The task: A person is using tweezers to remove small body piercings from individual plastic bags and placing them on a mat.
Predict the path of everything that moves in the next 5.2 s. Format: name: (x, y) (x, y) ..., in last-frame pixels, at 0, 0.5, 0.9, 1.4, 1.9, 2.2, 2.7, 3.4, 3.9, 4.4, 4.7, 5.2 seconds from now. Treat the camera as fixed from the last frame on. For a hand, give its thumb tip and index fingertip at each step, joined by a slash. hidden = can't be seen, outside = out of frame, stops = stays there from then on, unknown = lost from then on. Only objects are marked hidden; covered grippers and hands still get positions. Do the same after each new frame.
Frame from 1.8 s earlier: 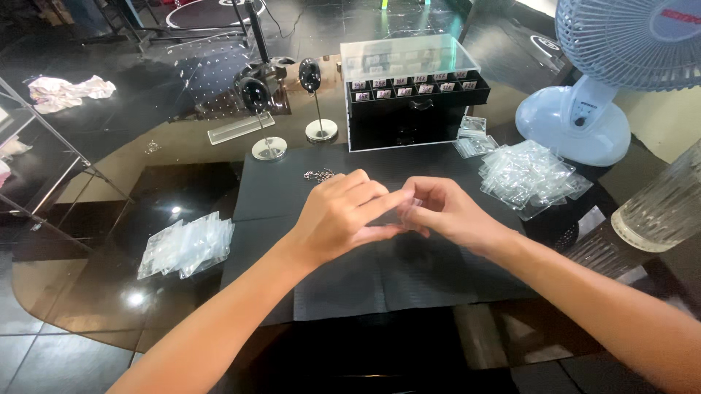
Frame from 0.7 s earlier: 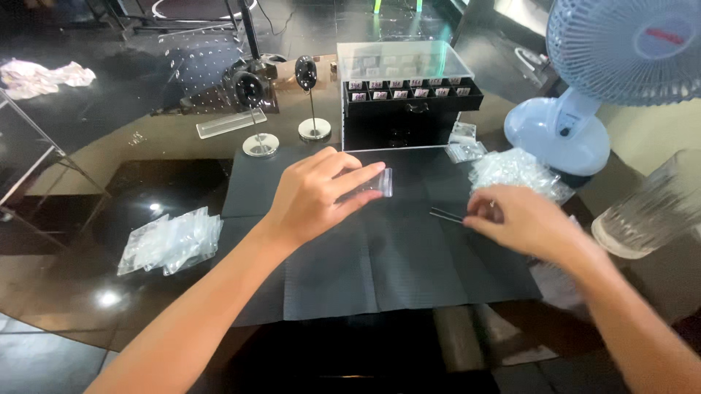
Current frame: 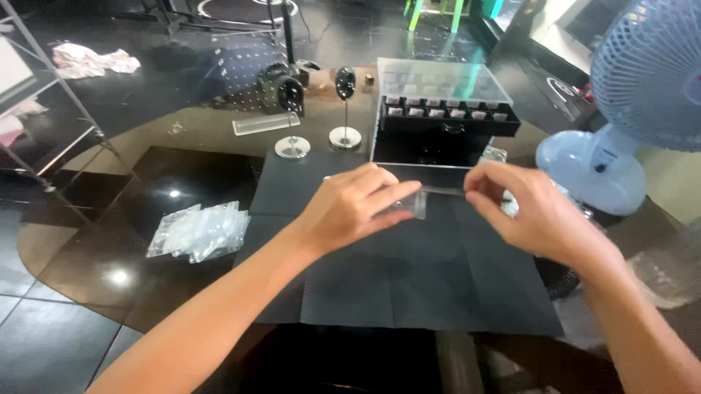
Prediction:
metal tweezers: (460, 193) (467, 205) (455, 209) (452, 208) (449, 211) (461, 198) (375, 172) (461, 235) (504, 268) (520, 259) stops
small clear plastic bag: (407, 205) (416, 212) (419, 215) (419, 213) (419, 211) (413, 203) (329, 133) (279, 98) (184, 224) hidden hidden hidden
left hand: (410, 212)/(415, 186) (416, 222)/(425, 193) (419, 224)/(429, 197) (418, 221)/(429, 195) (415, 219)/(428, 194) (413, 212)/(421, 185) (337, 143)/(335, 118) (294, 105)/(285, 67) (185, 225)/(197, 209) (289, 198)/(301, 179) (405, 210)/(405, 208) (394, 226)/(390, 229)
right hand: (472, 198)/(472, 201) (460, 210)/(460, 206) (454, 209)/(449, 204) (451, 207)/(444, 203) (444, 211)/(440, 206) (458, 195)/(456, 193) (391, 172)/(391, 170) (484, 229)/(483, 234) (503, 265)/(501, 258) (542, 210)/(534, 209) (517, 220)/(510, 202) (527, 213)/(517, 196)

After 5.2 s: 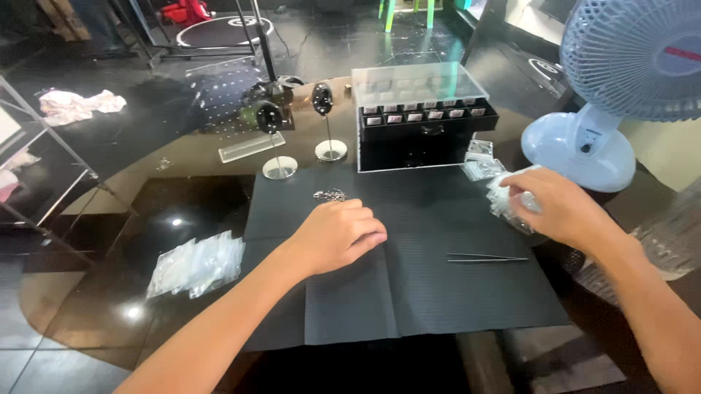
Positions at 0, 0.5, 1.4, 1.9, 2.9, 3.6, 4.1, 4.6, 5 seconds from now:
small clear plastic bag: hidden hidden (526, 200) (533, 180) (389, 238) (400, 239) (388, 236) (390, 228) (388, 229)
left hand: (381, 236)/(378, 239) (381, 240)/(377, 245) (380, 252)/(376, 252) (393, 241)/(391, 219) (395, 231)/(396, 223) (404, 242)/(387, 236) (402, 253)/(389, 230) (402, 242)/(403, 212) (402, 239)/(403, 208)
right hand: (513, 204)/(502, 188) (531, 181)/(519, 181) (508, 209)/(518, 215) (525, 169)/(511, 173) (403, 226)/(398, 232) (403, 244)/(402, 247) (401, 238)/(394, 224) (406, 227)/(403, 221) (405, 230)/(404, 223)

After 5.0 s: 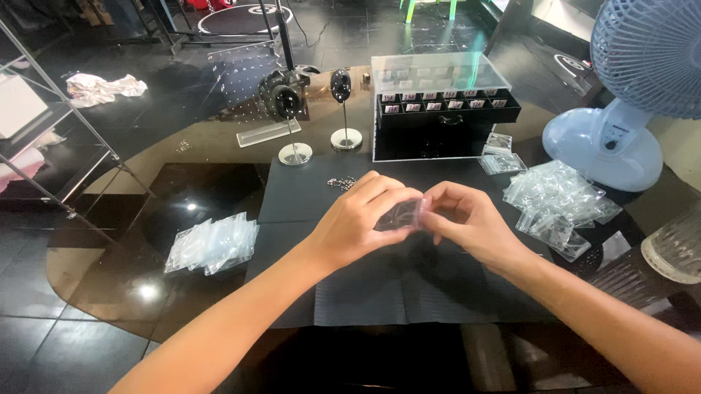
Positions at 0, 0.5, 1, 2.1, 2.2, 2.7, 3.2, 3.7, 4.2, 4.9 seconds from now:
metal tweezers: (497, 252) (497, 252) (498, 252) (439, 206) (438, 205) (436, 207) (408, 168) (373, 174) (505, 244) (511, 251)
small clear plastic bag: (402, 216) (409, 218) (396, 209) (400, 212) (401, 213) (407, 217) (332, 156) (333, 158) (353, 170) (195, 241)
left hand: (415, 226)/(419, 195) (420, 232)/(424, 201) (406, 219)/(407, 194) (409, 224)/(414, 193) (410, 223)/(414, 194) (413, 231)/(418, 199) (351, 172)/(341, 134) (351, 172)/(343, 136) (365, 184)/(361, 153) (209, 249)/(212, 225)
right hand: (419, 218)/(417, 211) (422, 221)/(416, 215) (510, 257)/(507, 255) (451, 209)/(441, 204) (450, 205)/(441, 203) (441, 209)/(434, 207) (420, 164)/(418, 163) (387, 173)/(385, 173) (518, 248)/(514, 248) (529, 257)/(524, 245)

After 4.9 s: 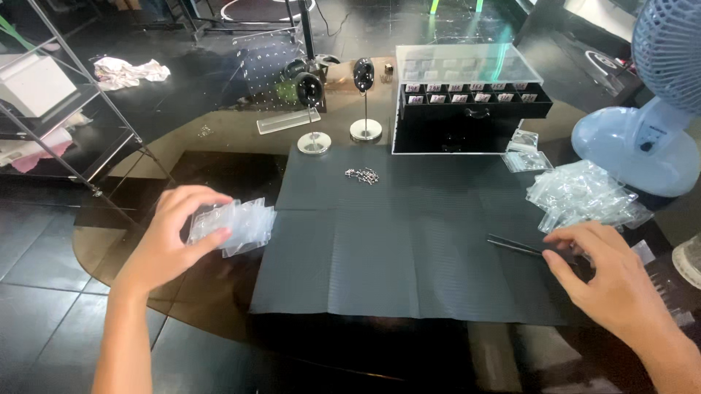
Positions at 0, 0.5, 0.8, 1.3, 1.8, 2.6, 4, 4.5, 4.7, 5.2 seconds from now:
small clear plastic bag: hidden hidden hidden (585, 192) (422, 217) (420, 229) (423, 214) (423, 210) (425, 213) (431, 212)
left hand: (227, 231)/(231, 208) (308, 189)/(316, 166) (410, 229)/(406, 220) (427, 221)/(425, 222) (431, 194)/(435, 185) (432, 212)/(432, 209) (426, 232)/(437, 193) (429, 226)/(436, 191) (431, 226)/(438, 192) (440, 222)/(448, 199)
right hand: (550, 258)/(546, 246) (579, 215)/(576, 205) (559, 231)/(541, 214) (574, 192)/(568, 192) (442, 202)/(437, 203) (441, 214)/(438, 224) (438, 221)/(436, 214) (441, 214)/(437, 212) (438, 218)/(434, 216) (441, 216)/(438, 218)

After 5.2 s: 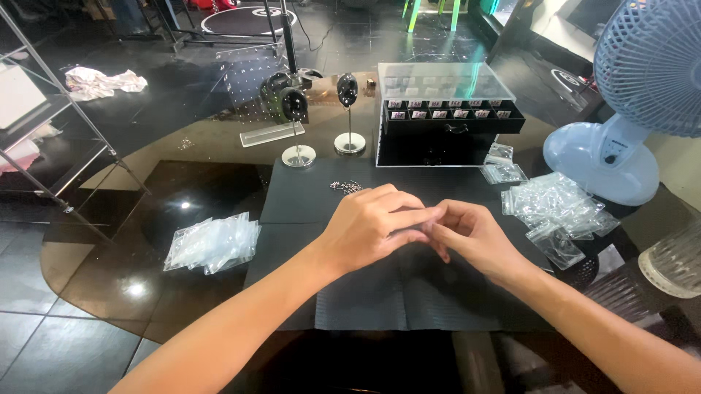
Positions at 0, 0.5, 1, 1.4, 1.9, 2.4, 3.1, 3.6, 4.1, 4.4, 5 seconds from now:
metal tweezers: (517, 256) (517, 256) (517, 256) (517, 256) (503, 262) (461, 204) (463, 200) (450, 209) (446, 207) (448, 204) (454, 199)
small clear plastic bag: (417, 225) (421, 223) (426, 217) (421, 204) (419, 209) (417, 207) (416, 208) (419, 213) (420, 215) (419, 211) (417, 210)
left hand: (427, 235)/(433, 213) (429, 227)/(432, 215) (425, 225)/(429, 211) (413, 212)/(417, 201) (412, 220)/(416, 206) (414, 211)/(417, 201) (414, 220)/(421, 203) stops
right hand: (427, 229)/(424, 231) (429, 222)/(423, 226) (435, 215)/(432, 224) (494, 186)/(488, 181) (511, 269)/(513, 266) (470, 208)/(467, 201) (466, 207)/(461, 194) (448, 213)/(440, 204) (449, 208)/(441, 203) (448, 203)/(445, 199) (455, 197)/(454, 196)

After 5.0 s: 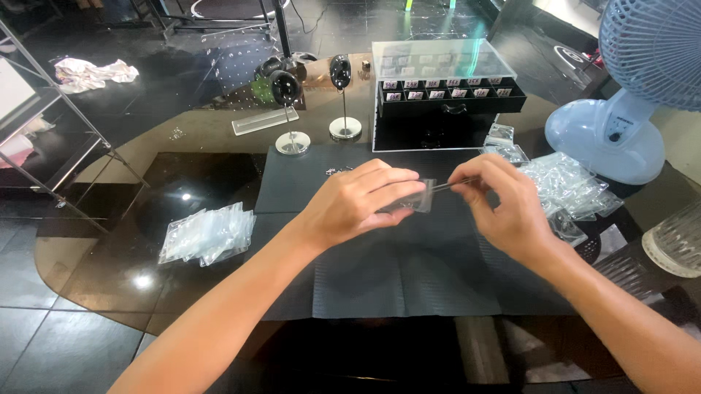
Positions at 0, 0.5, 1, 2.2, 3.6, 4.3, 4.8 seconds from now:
metal tweezers: (452, 184) (444, 164) (372, 164) (512, 248) (535, 246) stops
small clear plastic bag: (415, 196) (358, 145) (339, 133) (194, 216) hidden hidden hidden
small clear plastic bag: hidden hidden hidden hidden (428, 187) (417, 208) (401, 230)
left hand: (412, 208)/(419, 188) (368, 157)/(367, 133) (348, 143)/(345, 120) (192, 221)/(201, 199) (428, 213)/(425, 187) (424, 214)/(420, 206) (417, 217)/(410, 209)
right hand: (455, 181)/(453, 180) (457, 162)/(456, 156) (390, 165)/(388, 160) (525, 251)/(522, 238) (442, 187)/(429, 193) (426, 209)/(418, 212) (421, 217)/(405, 216)

